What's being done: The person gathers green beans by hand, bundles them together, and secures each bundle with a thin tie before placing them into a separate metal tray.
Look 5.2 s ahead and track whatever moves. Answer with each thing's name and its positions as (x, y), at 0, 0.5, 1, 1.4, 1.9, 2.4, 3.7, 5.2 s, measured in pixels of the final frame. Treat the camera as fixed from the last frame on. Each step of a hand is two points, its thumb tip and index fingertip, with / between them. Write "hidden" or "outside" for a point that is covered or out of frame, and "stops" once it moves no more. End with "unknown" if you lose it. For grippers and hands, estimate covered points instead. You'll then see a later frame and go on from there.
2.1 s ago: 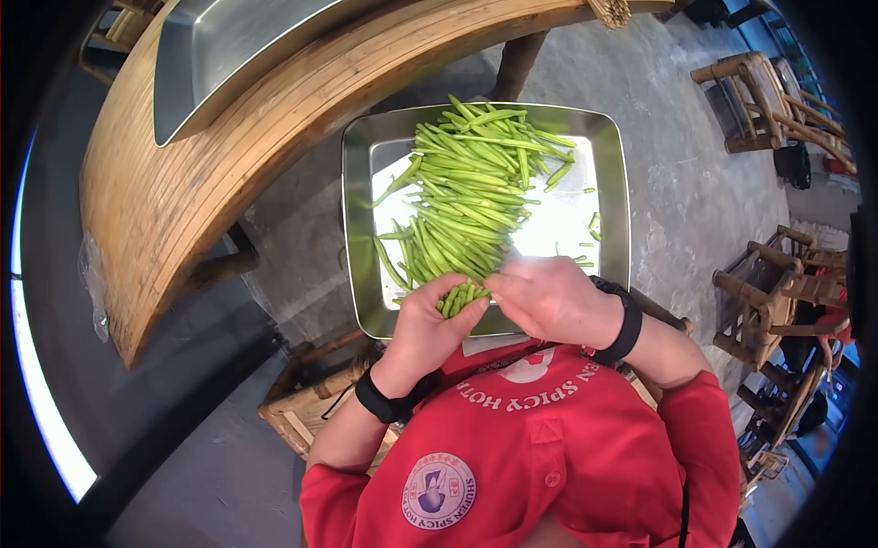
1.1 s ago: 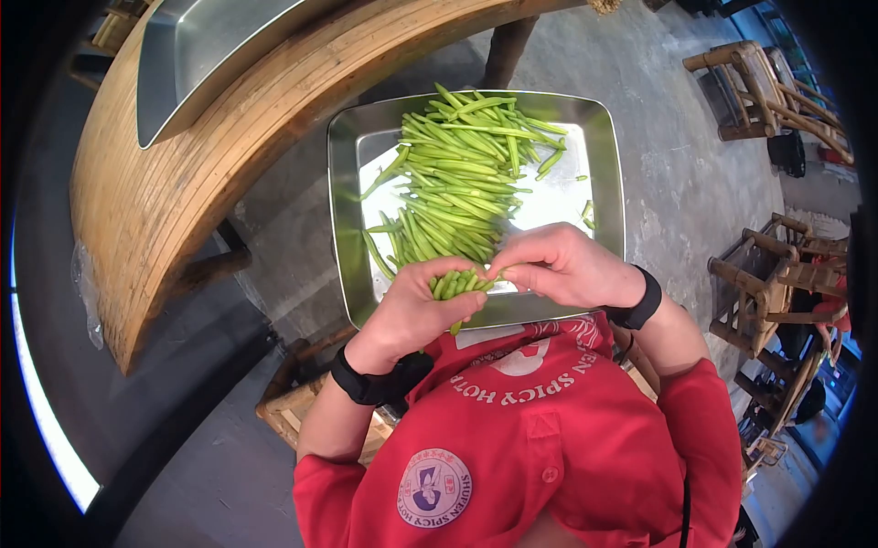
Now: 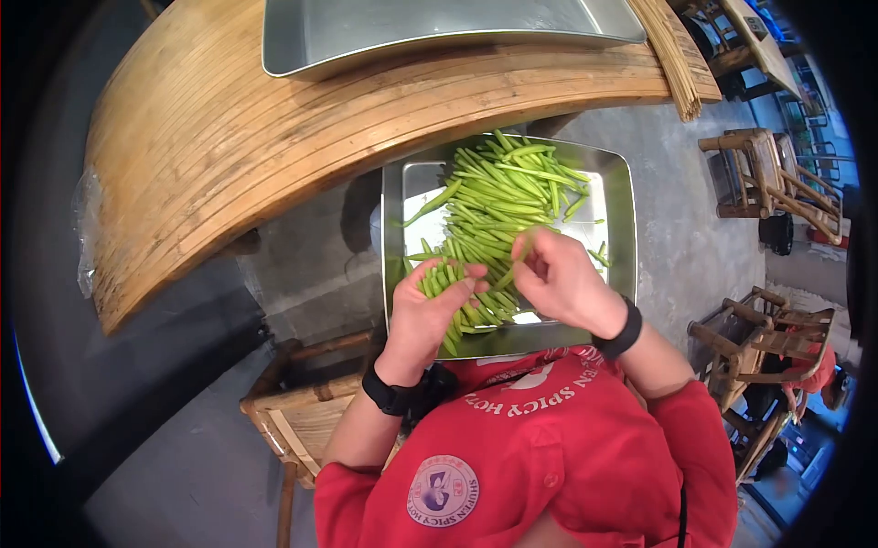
bunch of green beans: (442, 282) (489, 289) (508, 269) (521, 277) (512, 295) (332, 304) (307, 29) (307, 29)
left hand: (472, 279)/(469, 270) (510, 301)/(501, 289) (535, 272)/(529, 260) (546, 282)/(544, 266) (542, 310)/(544, 292) (368, 303)/(362, 282) (403, 140)/(401, 133) (487, 274)/(477, 265)
right hand: (523, 258)/(524, 255) (532, 291)/(525, 279) (551, 263)/(548, 252) (568, 265)/(557, 261) (599, 282)/(587, 279) (607, 277)/(599, 251) (625, 292)/(619, 274) (540, 264)/(529, 245)

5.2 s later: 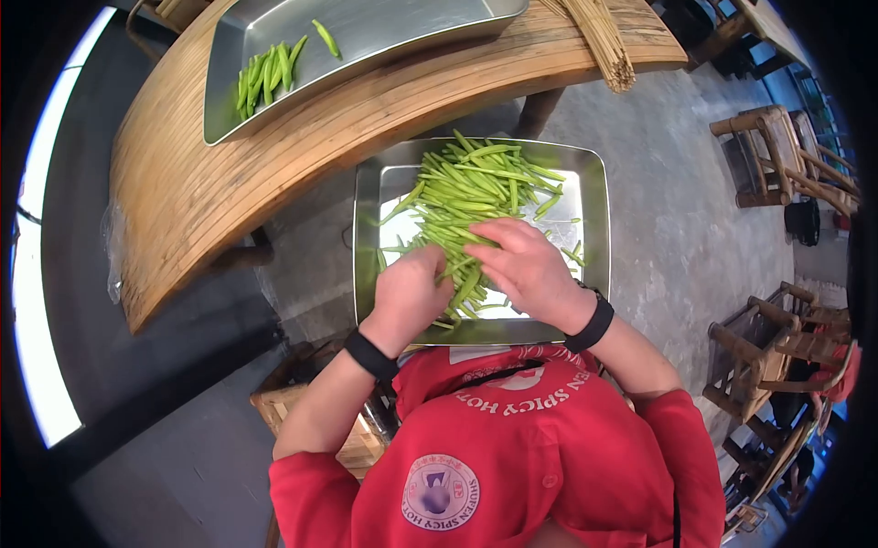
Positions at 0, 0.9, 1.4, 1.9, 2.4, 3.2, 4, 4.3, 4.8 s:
bunch of green beans: hidden (506, 243) (508, 269) (509, 293) (510, 314) (435, 313) hidden hidden (404, 326)
left hand: (447, 276)/(437, 268) (505, 249)/(510, 261) (494, 301)/(489, 302) (493, 316)/(496, 312) (500, 324)/(501, 310) (442, 313)/(439, 323) (426, 307)/(412, 297) (428, 301)/(409, 291) (422, 337)/(432, 331)
right hand: (489, 265)/(473, 246) (513, 244)/(512, 243) (569, 277)/(562, 273) (538, 312)/(534, 302) (521, 311)/(518, 306) (537, 277)/(528, 277) (478, 324)/(481, 317) (456, 335)/(457, 326) (448, 333)/(443, 320)

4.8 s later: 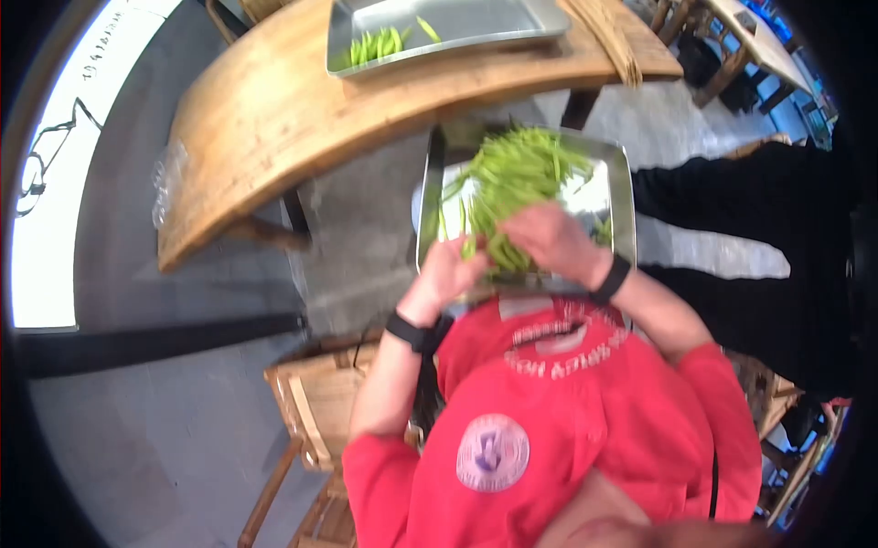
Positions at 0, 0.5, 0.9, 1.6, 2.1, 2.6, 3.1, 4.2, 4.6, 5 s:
bunch of green beans: (471, 248) (492, 253) (517, 225) (501, 237) (457, 235) (460, 236) (463, 237) (460, 236) (481, 245) (507, 269)
left hand: (486, 258)/(494, 256) (502, 254)/(492, 256) (526, 222)/(525, 221) (509, 238)/(509, 241) (477, 240)/(466, 245) (487, 246)/(465, 246) (482, 242)/(479, 241) (481, 238)/(480, 244) (503, 242)/(507, 249) (521, 272)/(523, 270)
right hand: (513, 248)/(509, 236) (515, 257)/(508, 247) (529, 209)/(526, 205) (526, 242)/(521, 239) (577, 226)/(567, 216) (520, 239)/(514, 230) (510, 231)/(498, 210) (554, 246)/(553, 240) (529, 262)/(536, 257) (541, 269)/(530, 260)

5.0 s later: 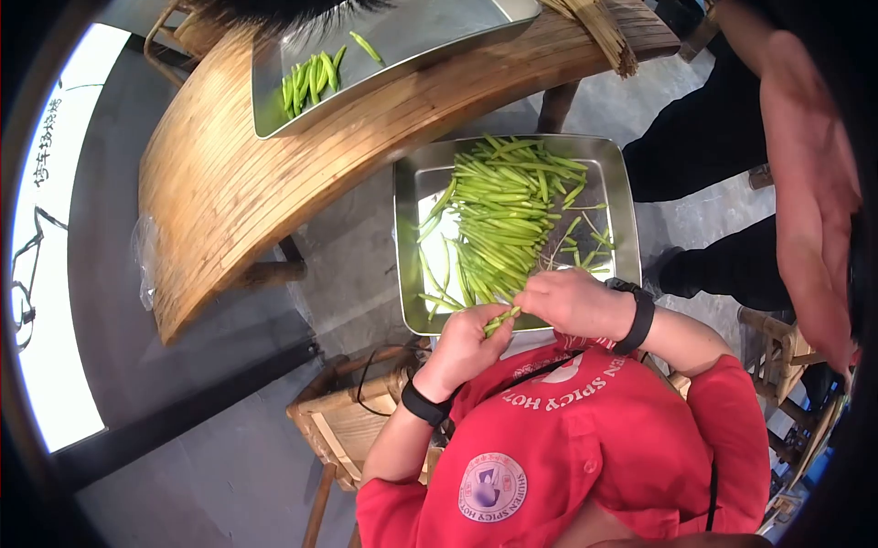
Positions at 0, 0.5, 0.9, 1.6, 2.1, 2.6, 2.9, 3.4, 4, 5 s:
bunch of green beans: (499, 321) (507, 309) (474, 321) (457, 321) (444, 315) (495, 302) (498, 294) (501, 309) (478, 315) (451, 303)
left hand: (514, 325)/(517, 317) (514, 302)/(522, 297) (493, 317)/(502, 318) (479, 321)/(486, 322) (464, 305)/(473, 303) (510, 308)/(502, 300) (516, 295)/(519, 291) (517, 309)/(522, 315) (499, 315)/(506, 318) (470, 297)/(479, 297)
right hand: (536, 316)/(524, 309) (531, 289)/(528, 287) (556, 254)/(549, 241) (563, 273)/(573, 273) (487, 275)/(493, 268) (529, 306)/(522, 298) (519, 291)/(515, 285) (530, 300)/(529, 297) (576, 280)/(594, 282) (497, 276)/(498, 263)

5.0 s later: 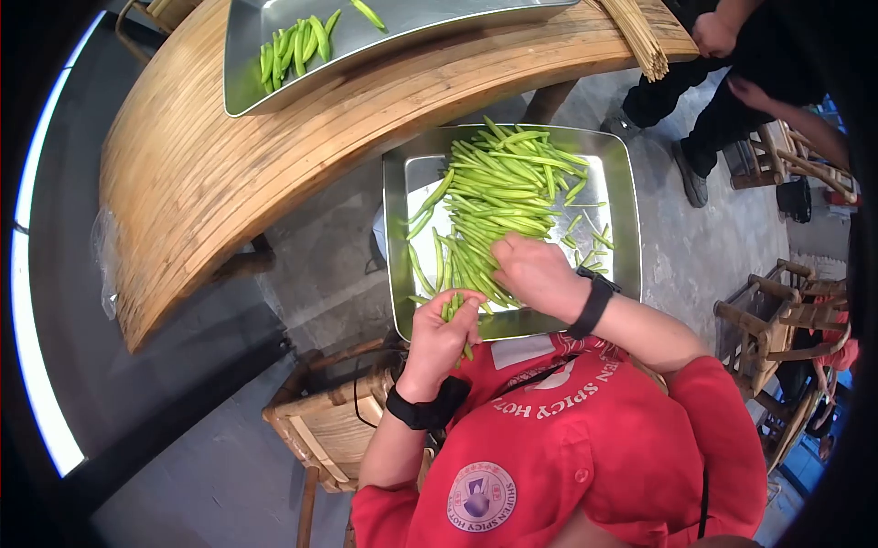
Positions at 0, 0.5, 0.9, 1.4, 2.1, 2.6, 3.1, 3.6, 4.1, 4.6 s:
bunch of green beans: (453, 310) (485, 292) (504, 315) (508, 316) (471, 296) (495, 298) (502, 293) (508, 265) (532, 294) (528, 293)
left hand: (475, 303)/(483, 303) (503, 282)/(503, 276) (515, 314)/(511, 308) (529, 316)/(533, 320) (479, 274)/(450, 275) (511, 305)/(505, 295) (521, 299)/(520, 290) (532, 260)/(530, 254) (548, 307)/(554, 293) (546, 303)/(545, 296)
right hand: (499, 278)/(501, 264) (511, 300)/(508, 279) (539, 311)/(524, 303) (544, 307)/(537, 305) (584, 269)/(575, 250) (546, 286)/(536, 274) (545, 280)/(540, 273) (536, 247)/(533, 238) (575, 285)/(567, 284) (571, 279)/(562, 256)

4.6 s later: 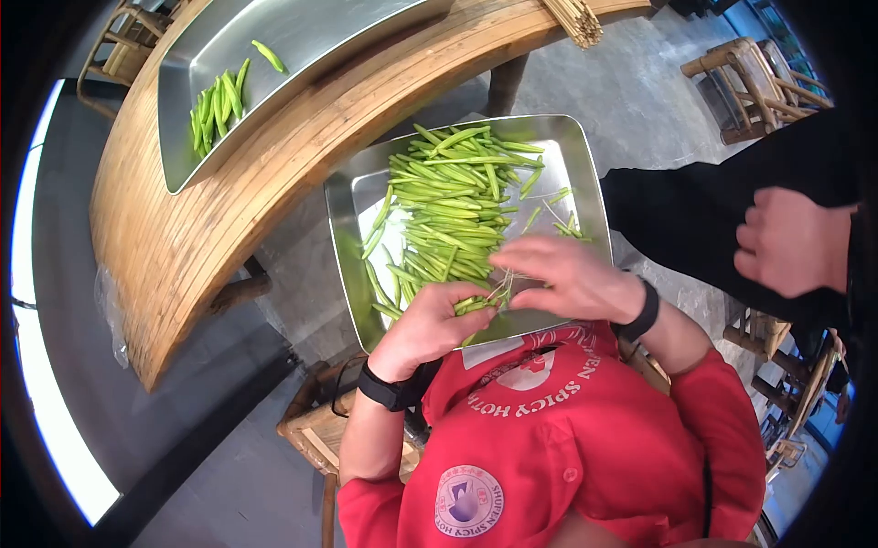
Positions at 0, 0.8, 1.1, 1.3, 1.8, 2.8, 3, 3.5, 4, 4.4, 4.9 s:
bunch of green beans: (473, 306) (471, 323) (437, 338) (425, 307) (458, 318) (389, 332) (391, 323) (443, 331) (449, 308) (468, 331) (459, 329)
left hand: (492, 315)/(495, 305) (491, 329)/(492, 319) (454, 343)/(459, 340) (443, 309)/(440, 306) (458, 324)/(451, 312) (412, 299)/(409, 289) (415, 291)/(414, 287) (467, 333)/(464, 325) (473, 292)/(475, 283) (474, 333)/(470, 322) (476, 330)/(477, 316)
right hand: (517, 287)/(502, 265) (504, 320)/(509, 313) (532, 286)/(533, 281) (558, 259)/(563, 257) (496, 310)/(483, 303) (552, 249)/(543, 239) (519, 279)/(504, 260) (489, 327)/(481, 322) (476, 275)/(469, 273) (496, 325)/(501, 319) (494, 313)/(491, 315)

